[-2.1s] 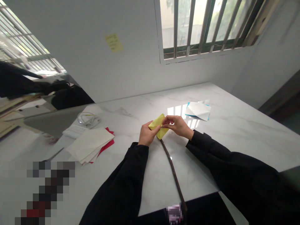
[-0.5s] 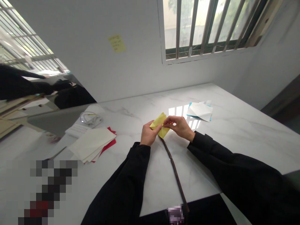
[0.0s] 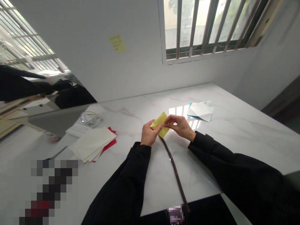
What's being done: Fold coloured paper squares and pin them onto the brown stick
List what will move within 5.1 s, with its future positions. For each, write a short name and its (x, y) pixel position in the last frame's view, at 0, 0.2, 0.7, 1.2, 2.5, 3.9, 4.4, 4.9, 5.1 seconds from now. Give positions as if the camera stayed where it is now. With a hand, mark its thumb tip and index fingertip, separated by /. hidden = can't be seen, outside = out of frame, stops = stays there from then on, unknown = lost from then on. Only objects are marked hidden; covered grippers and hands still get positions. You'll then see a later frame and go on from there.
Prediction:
yellow folded paper pinwheel: (161, 124) (161, 124) (154, 121) (152, 119) (153, 120) (158, 123) stops
left hand: (164, 125)/(161, 125) (164, 125)/(162, 125) (155, 121)/(152, 121) (151, 120)/(149, 120) (153, 120)/(150, 121) (159, 123)/(156, 123) stops
right hand: (164, 125)/(165, 124) (164, 124)/(166, 124) (171, 118)/(171, 117) (177, 118)/(173, 118) (172, 122)/(171, 122) (175, 122)/(172, 120) (172, 123)/(171, 124) stops

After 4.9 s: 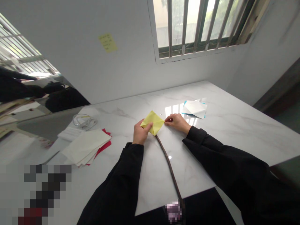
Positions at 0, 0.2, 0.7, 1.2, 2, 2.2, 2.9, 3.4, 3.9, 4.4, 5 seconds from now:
yellow folded paper pinwheel: (153, 123) (153, 123) (154, 123) (156, 123) (156, 124) (156, 125) (157, 126) (157, 125) (156, 125) (158, 126) (158, 127)
left hand: (154, 122)/(151, 122) (154, 123)/(151, 122) (155, 123)/(152, 123) (156, 124)/(154, 123) (156, 124)/(154, 125) (158, 125)/(156, 125) (160, 126)/(158, 126) (161, 125)/(158, 126) (160, 125)/(158, 124) (160, 125)/(159, 125) (160, 127)/(156, 126)
right hand: (166, 123)/(165, 122) (166, 123)/(165, 123) (167, 120)/(168, 121) (166, 119)/(166, 119) (164, 118)/(164, 119) (161, 124)/(162, 124) (159, 127)/(160, 127) (159, 126)/(160, 127) (158, 125)/(160, 125) stops

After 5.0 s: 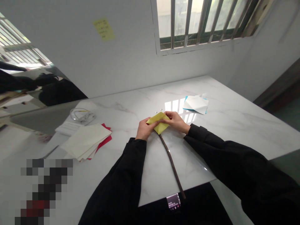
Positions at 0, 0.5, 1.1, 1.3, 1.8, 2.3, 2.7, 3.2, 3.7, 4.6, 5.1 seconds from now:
right hand: (159, 121)/(161, 119) (160, 121)/(160, 118) (159, 121)/(159, 115) (158, 121)/(162, 104) (159, 120)/(160, 120) (161, 118)/(161, 120) (160, 119)/(161, 121) (160, 120)/(160, 121) (160, 120)/(161, 121) (160, 118)/(164, 113) (160, 119)/(161, 118)

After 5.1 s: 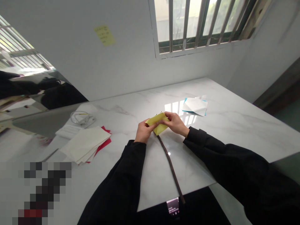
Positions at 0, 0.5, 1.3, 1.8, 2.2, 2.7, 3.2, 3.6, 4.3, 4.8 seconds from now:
yellow folded paper pinwheel: (158, 122) (158, 124) (158, 125) (158, 122) (156, 121) (154, 118) (162, 116) (162, 120) (165, 123) (163, 122)
brown stick: (171, 166) (171, 166) (171, 166) (171, 166) (171, 166) (171, 166) (171, 166) (171, 166) (167, 158) (163, 155)
left hand: (161, 123)/(158, 121) (161, 123)/(158, 121) (161, 124)/(157, 124) (158, 121)/(154, 119) (156, 120)/(152, 119) (153, 120)/(149, 118) (152, 118)/(152, 118) (152, 130)/(155, 128) (155, 119)/(154, 120) (157, 120)/(160, 122)
right hand: (159, 121)/(161, 121) (159, 122)/(161, 122) (159, 122)/(160, 122) (159, 120)/(160, 119) (161, 117)/(163, 113) (158, 120)/(160, 115) (162, 116)/(161, 116) (163, 120)/(162, 119) (166, 122)/(162, 124) (164, 120)/(159, 122)

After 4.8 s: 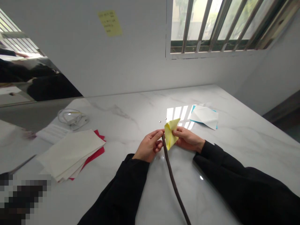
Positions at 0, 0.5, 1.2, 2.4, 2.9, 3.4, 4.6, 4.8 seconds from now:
yellow folded paper pinwheel: (171, 133) (175, 140) (179, 141) (175, 145) (172, 143) (160, 132) (161, 117) (161, 118)
brown stick: (172, 179) (184, 182) (171, 186) (174, 191) (177, 196) (184, 195) (172, 168) (173, 169)
small metal pin: hidden hidden hidden hidden hidden (161, 131) (161, 117) (161, 118)
left hand: (165, 132)/(167, 133) (170, 138)/(168, 135) (174, 143)/(174, 141) (173, 142)/(171, 140) (170, 143)/(166, 140) (159, 133)/(159, 128) (168, 136)/(161, 129) (169, 136)/(161, 129)
right hand: (173, 132)/(166, 132) (175, 138)/(172, 136) (175, 141)/(176, 140) (175, 142)/(174, 139) (171, 141)/(166, 139) (169, 136)/(164, 136) (175, 117)/(171, 132) (175, 117)/(171, 127)

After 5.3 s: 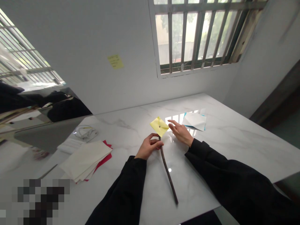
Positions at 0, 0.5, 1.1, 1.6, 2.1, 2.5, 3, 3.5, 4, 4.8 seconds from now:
yellow folded paper pinwheel: (159, 127) (161, 126) (152, 123) (149, 125) (149, 131) (154, 134) (162, 137) (162, 138) (162, 138) (162, 136)
brown stick: (167, 170) (164, 172) (164, 162) (169, 156) (174, 163) (169, 178) (174, 185) (174, 186) (174, 186) (159, 189)
small metal pin: (159, 127) (162, 126) (152, 123) (149, 126) (149, 131) (154, 134) (158, 136) (162, 138) hidden hidden
left hand: (165, 141)/(159, 137) (164, 142)/(161, 138) (158, 137)/(155, 133) (149, 133)/(146, 129) (148, 131)/(148, 128) (153, 133)/(155, 131) (161, 136)/(162, 132) (160, 136)/(163, 134) (160, 137)/(161, 136) (162, 140)/(159, 136)
right hand: (169, 124)/(167, 126) (171, 122)/(170, 119) (167, 128)/(169, 137) (160, 156)/(164, 159) (166, 165)/(170, 167) (161, 137)/(159, 139) (162, 137)/(160, 136) (162, 140)/(159, 137) (162, 140)/(159, 137) (163, 136)/(162, 133)

